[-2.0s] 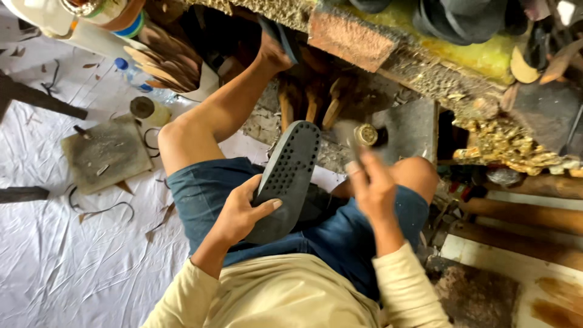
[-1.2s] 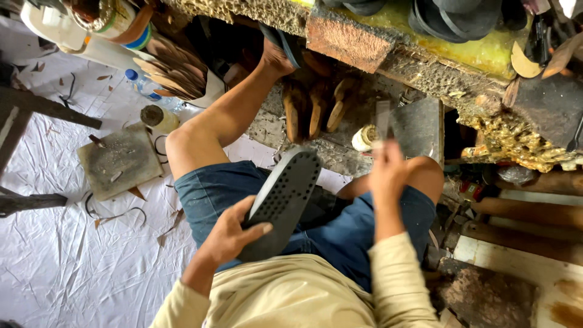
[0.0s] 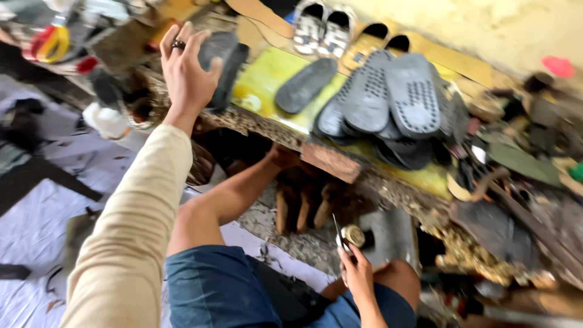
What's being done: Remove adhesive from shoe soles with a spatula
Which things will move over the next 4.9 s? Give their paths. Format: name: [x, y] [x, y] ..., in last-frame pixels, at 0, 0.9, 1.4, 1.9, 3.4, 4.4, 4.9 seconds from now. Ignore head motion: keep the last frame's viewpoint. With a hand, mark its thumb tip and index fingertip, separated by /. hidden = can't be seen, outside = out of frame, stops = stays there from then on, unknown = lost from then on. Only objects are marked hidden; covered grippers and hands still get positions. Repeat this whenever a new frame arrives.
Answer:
wide-bladed metal spatula: [342, 239] [352, 227] [351, 199] [324, 206] [295, 214] [361, 210] [303, 229]
dark gray perforated rubber sole: [217, 59] [261, 196] [292, 237] [296, 243] [296, 198] [283, 267] [279, 263]
left hand: [216, 61]/[210, 33] [208, 223]/[252, 217] [299, 221]/[295, 192] [304, 227]/[304, 201] [282, 211]/[288, 211] [233, 309]/[258, 284] [285, 258]/[269, 235]
right hand: [339, 248]/[338, 244] [339, 234]/[339, 224] [336, 213]/[355, 194] [325, 225]/[328, 204] [293, 233]/[301, 212] [343, 228]/[353, 211] [308, 246]/[313, 225]

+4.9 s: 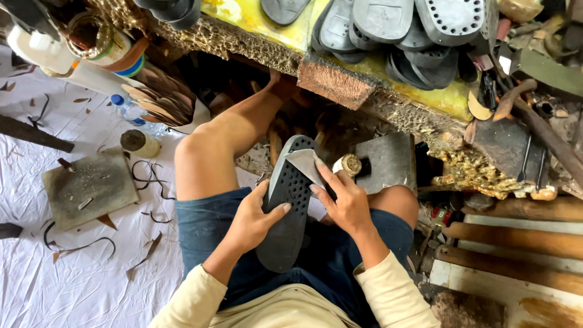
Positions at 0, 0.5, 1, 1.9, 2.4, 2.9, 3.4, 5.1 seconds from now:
wide-bladed metal spatula: [308, 167] [342, 151] [373, 174] [365, 173] [378, 173] [364, 170] [321, 164] [355, 187]
dark gray perforated rubber sole: [286, 204] [290, 206] [306, 21] [312, 33] stops
dark gray perforated rubber sole: outside outside outside outside [303, 165] [319, 214] [323, 185] [303, 162]
left hand: [293, 199]/[271, 175] [293, 210]/[282, 185] [289, 7]/outside outside [275, 198]/[272, 174] [322, 202]/[321, 192] [317, 172]/[315, 150] [272, 185]/[273, 171]
right hand: [314, 184]/[319, 161] [342, 168]/[354, 156] [372, 183]/[371, 174] [361, 178]/[357, 170] [367, 187]/[365, 181] [344, 182]/[357, 170] [324, 180]/[334, 160] [355, 195]/[357, 185]

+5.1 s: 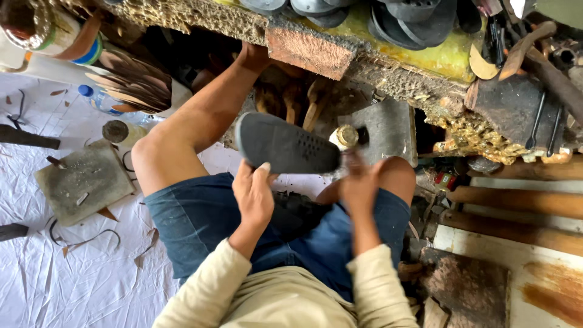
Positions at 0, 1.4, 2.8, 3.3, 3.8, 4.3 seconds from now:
wide-bladed metal spatula: [352, 162] [292, 173] [286, 171] [351, 156] [336, 153] [289, 149]
dark gray perforated rubber sole: [288, 146] [287, 165] [282, 156] [284, 157] [278, 187] [290, 197]
left hand: [260, 171]/[259, 156] [287, 181]/[273, 155] [278, 172]/[275, 163] [275, 179]/[266, 160] [261, 166]/[246, 144] [280, 161]/[277, 139]
right hand: [351, 171]/[353, 161] [298, 191]/[297, 169] [289, 191]/[292, 167] [342, 162]/[355, 147] [330, 169]/[341, 152] [292, 169]/[293, 144]

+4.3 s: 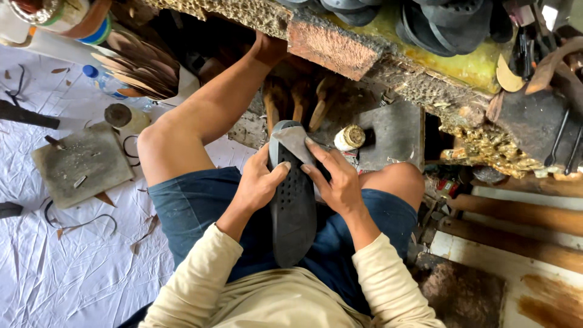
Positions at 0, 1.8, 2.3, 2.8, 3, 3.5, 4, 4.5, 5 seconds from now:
wide-bladed metal spatula: [297, 146] [352, 140] [343, 147] [329, 133] [333, 135] [302, 135] [301, 138] [319, 153] [313, 144]
dark gray perforated rubber sole: [292, 194] outside outside hidden hidden hidden hidden hidden hidden
dark gray perforated rubber sole: hidden outside outside [272, 168] [292, 168] [283, 171] [273, 179] [275, 150] [283, 140]
left hand: [285, 157]/[283, 134] outside [112, 68]/[180, 46] [272, 185]/[282, 179] [291, 185]/[292, 179] [287, 143]/[279, 117] [280, 151]/[277, 130] [255, 137]/[250, 123] [261, 149]/[259, 141]
right hand: [298, 166]/[301, 140] [353, 150]/[351, 148] [334, 165]/[335, 149] [312, 155]/[322, 139] [310, 158]/[328, 139] [306, 150]/[320, 125] [301, 156]/[311, 131] [308, 172]/[317, 155] [316, 161]/[326, 146]

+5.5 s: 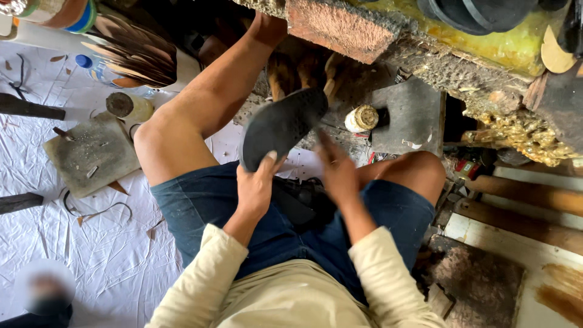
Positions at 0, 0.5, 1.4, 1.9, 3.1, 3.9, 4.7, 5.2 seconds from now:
wide-bladed metal spatula: [321, 137] [353, 134] [297, 166] [300, 147] [321, 127] [365, 118] stops
dark gray perforated rubber sole: [283, 128] [283, 135] [290, 152] [286, 143] [293, 171] [281, 178] [306, 158] outside
left hand: [276, 150]/[274, 145] [270, 164]/[263, 148] [294, 175]/[286, 151] [283, 169]/[280, 148] [298, 155]/[292, 134] [281, 168]/[281, 146] [306, 170]/[303, 147] outside
right hand: [319, 148]/[327, 131] [339, 143]/[356, 122] [306, 183]/[309, 155] [308, 164]/[312, 141] [322, 146]/[329, 120] [356, 132]/[363, 121] [346, 139]/[362, 122] [353, 130]/[358, 123]

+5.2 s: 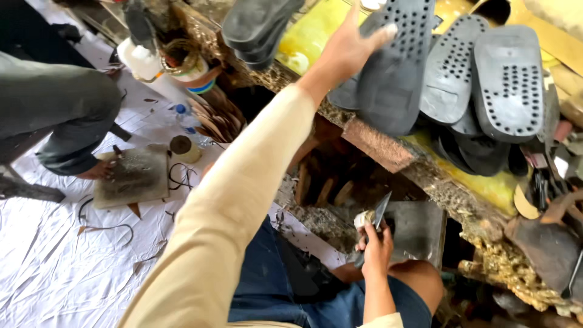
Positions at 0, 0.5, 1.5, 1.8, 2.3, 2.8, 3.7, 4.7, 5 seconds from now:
wide-bladed metal spatula: [379, 216] [355, 210] [365, 210] [332, 207] [390, 208] [323, 216] [378, 209] [394, 223] [360, 217]
dark gray perforated rubber sole: [395, 62] [357, 92] stops
dark gray perforated rubber sole: [255, 18] [272, 5] [324, 235] [325, 235] [324, 232] [329, 197] [316, 239] [310, 241] [309, 243]
left hand: [388, 30]/[363, 3] [268, 19]/outside [322, 213]/[326, 197] [316, 211]/[319, 203] [312, 211]/[315, 206] [311, 202]/[315, 196] [265, 213]/[295, 227] [310, 239]/[306, 220] [311, 235]/[312, 217]
right hand: [367, 223]/[371, 218] [347, 223]/[349, 218] [353, 219]/[370, 208] [329, 223]/[343, 204] [375, 217]/[382, 216] [326, 232]/[332, 214] [359, 223]/[369, 217] [377, 222]/[376, 223] [363, 227]/[360, 227]

